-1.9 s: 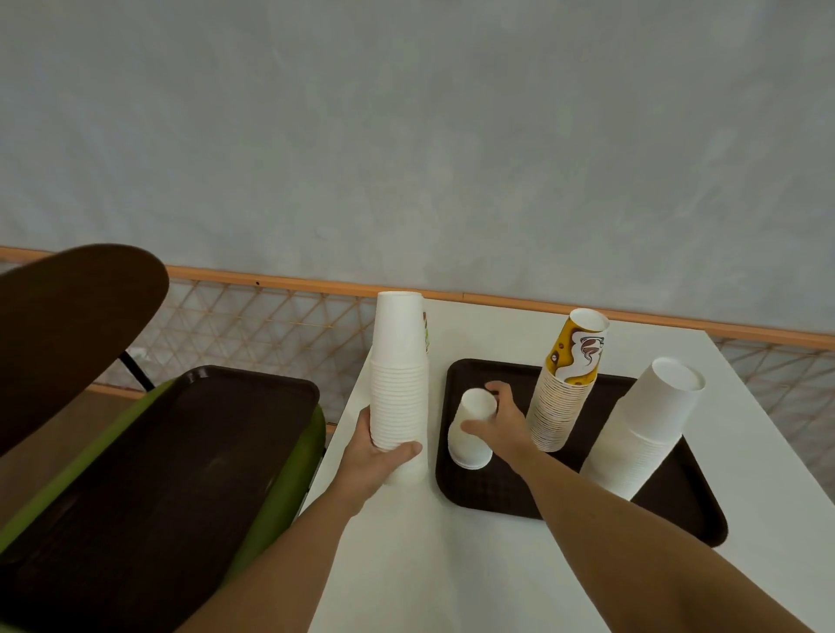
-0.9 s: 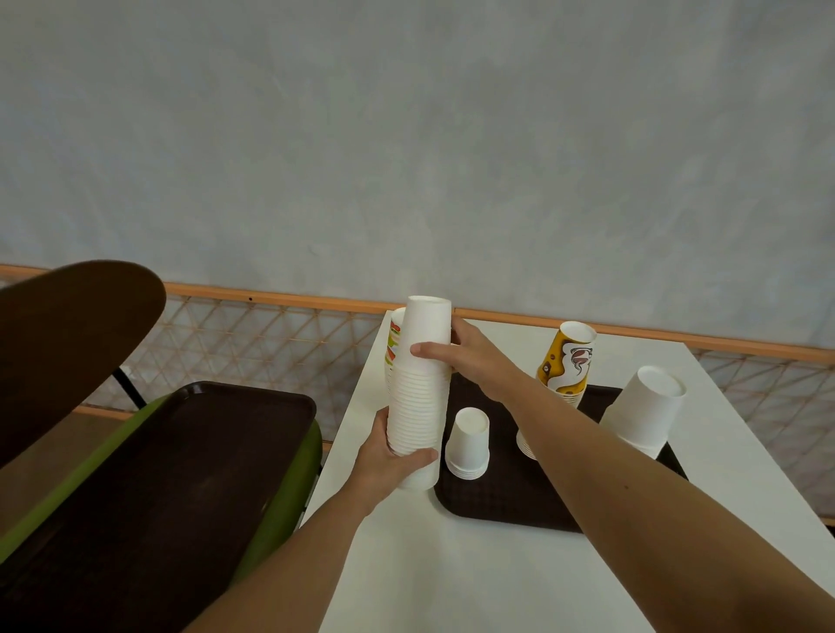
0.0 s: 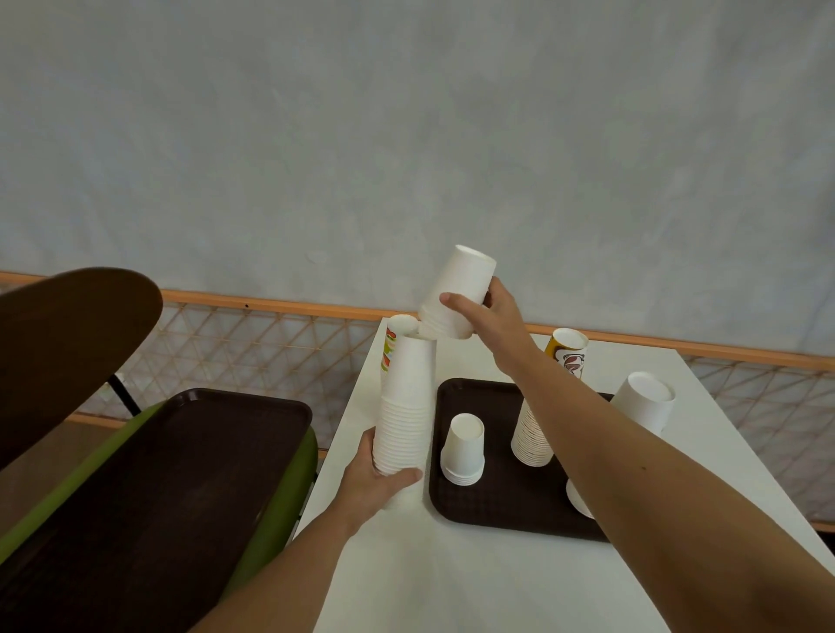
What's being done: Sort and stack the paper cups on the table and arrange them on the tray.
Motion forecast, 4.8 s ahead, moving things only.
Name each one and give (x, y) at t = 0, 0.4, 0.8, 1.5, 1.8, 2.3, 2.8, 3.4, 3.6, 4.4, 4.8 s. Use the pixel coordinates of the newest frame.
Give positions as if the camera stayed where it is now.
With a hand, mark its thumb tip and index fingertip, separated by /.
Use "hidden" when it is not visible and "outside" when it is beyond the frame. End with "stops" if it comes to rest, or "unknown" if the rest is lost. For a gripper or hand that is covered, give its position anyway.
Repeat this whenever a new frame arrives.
tall stack of white paper cups: (404, 418) (400, 418) (394, 408) (425, 398) (430, 398) (428, 430) (429, 424) (418, 411) (415, 402) (429, 398) (432, 403)
small bunch of white paper cups: (458, 292) (476, 361) (467, 410) (469, 440) (469, 440) (469, 440) (469, 440) (469, 440) (469, 440) hidden hidden
small bunch of white paper cups: hidden hidden hidden hidden hidden (447, 326) (464, 309) (480, 359) (474, 390) (470, 430) (470, 430)
left hand: (421, 472)/(391, 429) (417, 472)/(386, 429) (412, 464)/(378, 421) (444, 447)/(408, 403) (448, 446)/(411, 400) (446, 452)/(412, 405) (447, 456)/(413, 409) (438, 453)/(404, 411) (434, 444)/(402, 404) (448, 439)/(413, 395) (449, 443)/(414, 396)
right hand: (444, 294)/(465, 277) (462, 363)/(489, 343) (450, 422)/(477, 389) (423, 339)/(434, 317) (420, 351)/(425, 326) (432, 326)/(441, 302) (452, 306)/(459, 290) (464, 359)/(490, 337) (457, 397)/(479, 369) (435, 344)/(443, 326) (425, 368)/(432, 333)

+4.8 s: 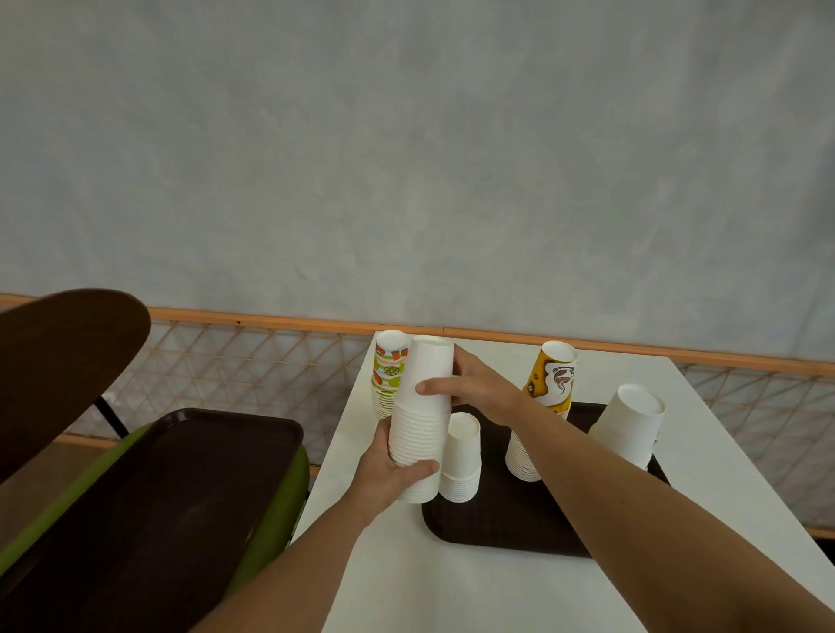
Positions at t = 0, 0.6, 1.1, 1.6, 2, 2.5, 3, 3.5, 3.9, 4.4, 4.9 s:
tall stack of white paper cups: (421, 420) (414, 437) (404, 431) (403, 427) (413, 420) (422, 422) (418, 451) (409, 440) (404, 436) (409, 427) (420, 420)
small bunch of white paper cups: hidden (447, 329) (469, 368) (461, 430) (461, 443) (461, 443) (461, 443) (461, 443) hidden hidden hidden
small bunch of white paper cups: hidden hidden hidden hidden hidden hidden (435, 356) (471, 348) (466, 390) (463, 437) (463, 437)
right hand: (412, 386)/(420, 350) (434, 335)/(447, 302) (454, 371)/(477, 340) (443, 415)/(466, 375) (435, 361)/(438, 347) (408, 402)/(413, 368) (421, 366)/(431, 336) (453, 356)/(476, 330) (450, 402)/(474, 367) (446, 380)/(447, 354) (408, 412)/(412, 378)

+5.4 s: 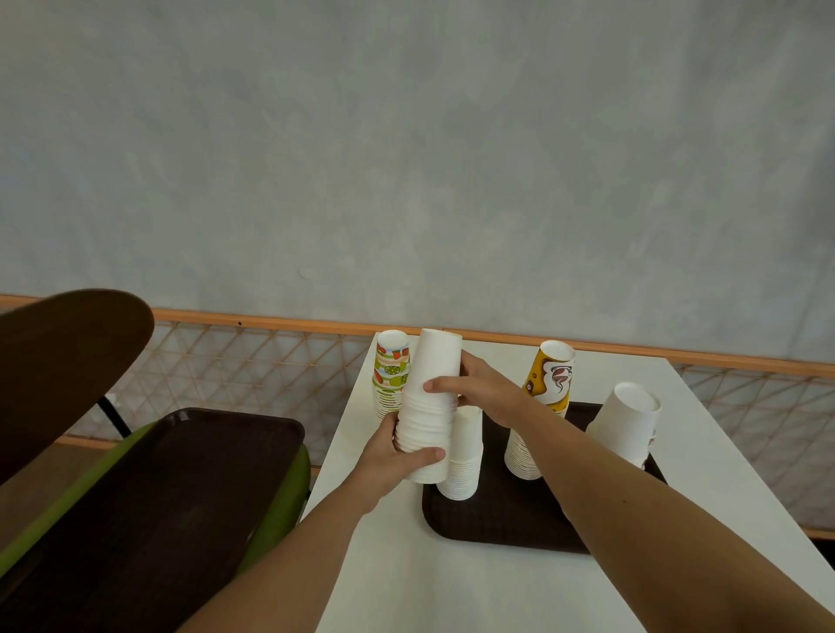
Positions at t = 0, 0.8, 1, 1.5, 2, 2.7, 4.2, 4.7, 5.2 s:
tall stack of white paper cups: (425, 431) (402, 423) (402, 420) (406, 410) (417, 405) (404, 429) (422, 391) (422, 414) (400, 407)
small bunch of white paper cups: (434, 369) (469, 368) (465, 392) (462, 427) (462, 427) (462, 427) hidden hidden hidden
small bunch of white paper cups: hidden hidden hidden hidden hidden (462, 328) (466, 416) stops
small bunch of white paper cups: hidden hidden hidden hidden hidden hidden hidden (435, 345) (464, 335)
left hand: (444, 450)/(417, 411) (419, 452)/(386, 415) (423, 448)/(387, 413) (423, 438)/(393, 408) (432, 435)/(407, 401) (421, 449)/(392, 417) (446, 422)/(414, 385) (445, 432)/(411, 388) (420, 435)/(390, 404)
right hand: (419, 384)/(427, 355) (452, 379)/(478, 349) (451, 400)/(477, 368) (425, 365)/(444, 335) (401, 400)/(413, 364) (446, 340)/(472, 312) (406, 385)/(413, 357) (422, 349)/(434, 320) (447, 340)/(474, 310)

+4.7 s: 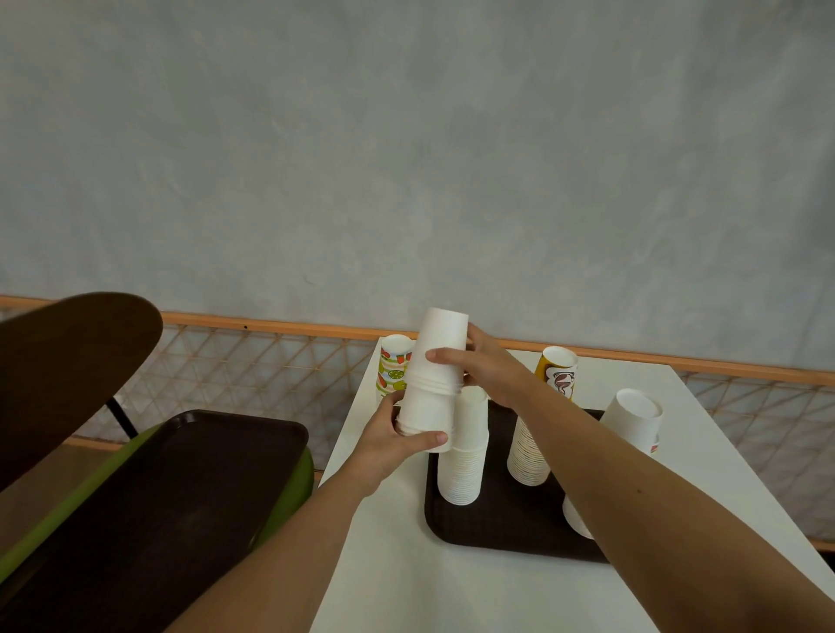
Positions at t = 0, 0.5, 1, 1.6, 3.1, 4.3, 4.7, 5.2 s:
tall stack of white paper cups: (425, 418) (403, 411) (405, 405) (430, 334) (469, 393) stops
small bunch of white paper cups: (438, 350) (467, 340) (468, 403) (472, 408) hidden hidden hidden hidden
tall stack of fruit-print cups: (393, 371) (393, 371) (393, 371) (393, 371) (393, 371) (385, 371) (374, 382) (353, 403)
left hand: (448, 436)/(414, 392) (423, 439)/(393, 408) (425, 433)/(396, 402) (453, 356)/(436, 343) (370, 371)/(375, 371) (418, 437)/(397, 411) (400, 447)/(387, 417) (382, 475)/(377, 437)
right hand: (425, 353)/(438, 325) (451, 345)/(477, 315) (447, 377)/(472, 342) (451, 357)/(444, 335) (417, 335)/(421, 305) (383, 370)/(404, 355) (374, 367)/(395, 355) (349, 386)/(377, 365)

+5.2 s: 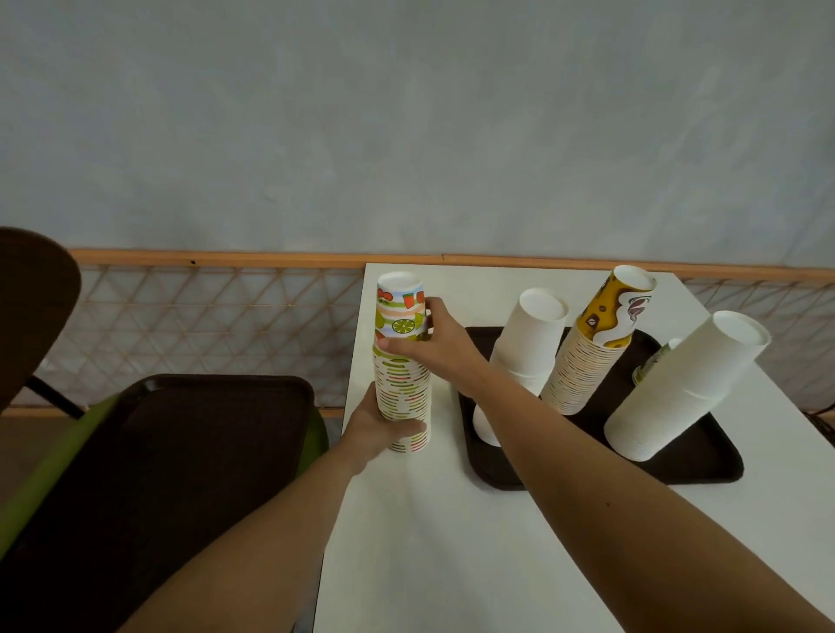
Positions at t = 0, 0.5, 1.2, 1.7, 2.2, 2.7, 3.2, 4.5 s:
tall stack of fruit-print cups: (403, 364) (533, 474) outside outside outside outside (797, 426) (793, 392)
small bunch of fruit-print cups: hidden hidden hidden hidden hidden outside outside (730, 372)
left hand: (422, 431)/(404, 387) (533, 525)/(486, 449) outside/(769, 501) outside/(827, 472) outside outside/(767, 432) (807, 481)/(740, 426) (795, 441)/(737, 393)
right hand: (381, 337)/(406, 304) (507, 427)/(525, 352) outside outside outside outside outside (746, 328)/(730, 304)

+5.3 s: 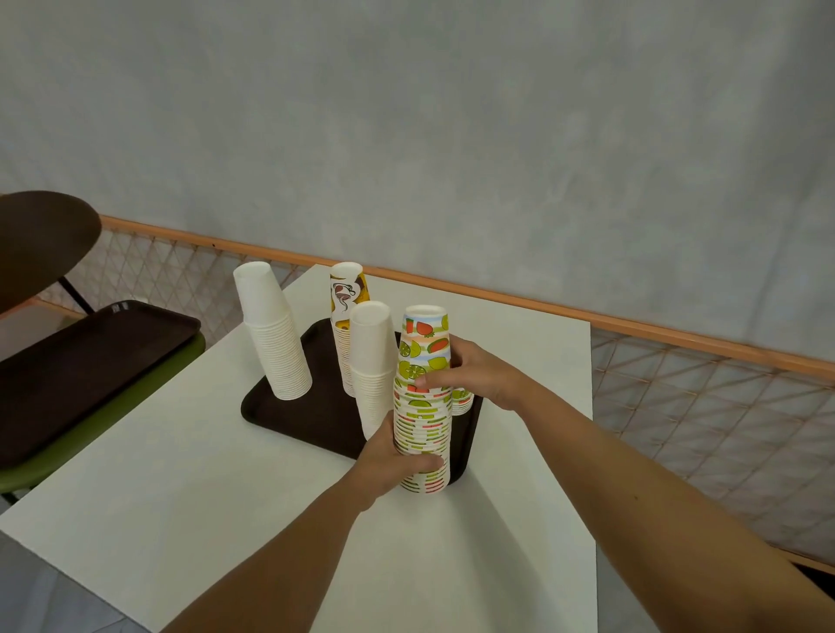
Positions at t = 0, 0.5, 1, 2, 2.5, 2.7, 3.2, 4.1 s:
tall stack of fruit-print cups: (423, 399) (420, 429) (419, 415) (427, 400) (430, 401) (427, 400) (425, 411) (421, 408)
small bunch of fruit-print cups: hidden (436, 306) (475, 302) (464, 355) (464, 355) (464, 355) (464, 355) hidden
small bunch of fruit-print cups: hidden hidden hidden hidden hidden hidden (455, 288) (459, 359)
right hand: (412, 380)/(412, 346) (423, 332)/(426, 304) (453, 327)/(474, 303) (469, 333)/(463, 301) (417, 386)/(415, 357) (414, 381)/(412, 351) (435, 305)/(444, 282) (450, 347)/(470, 321)

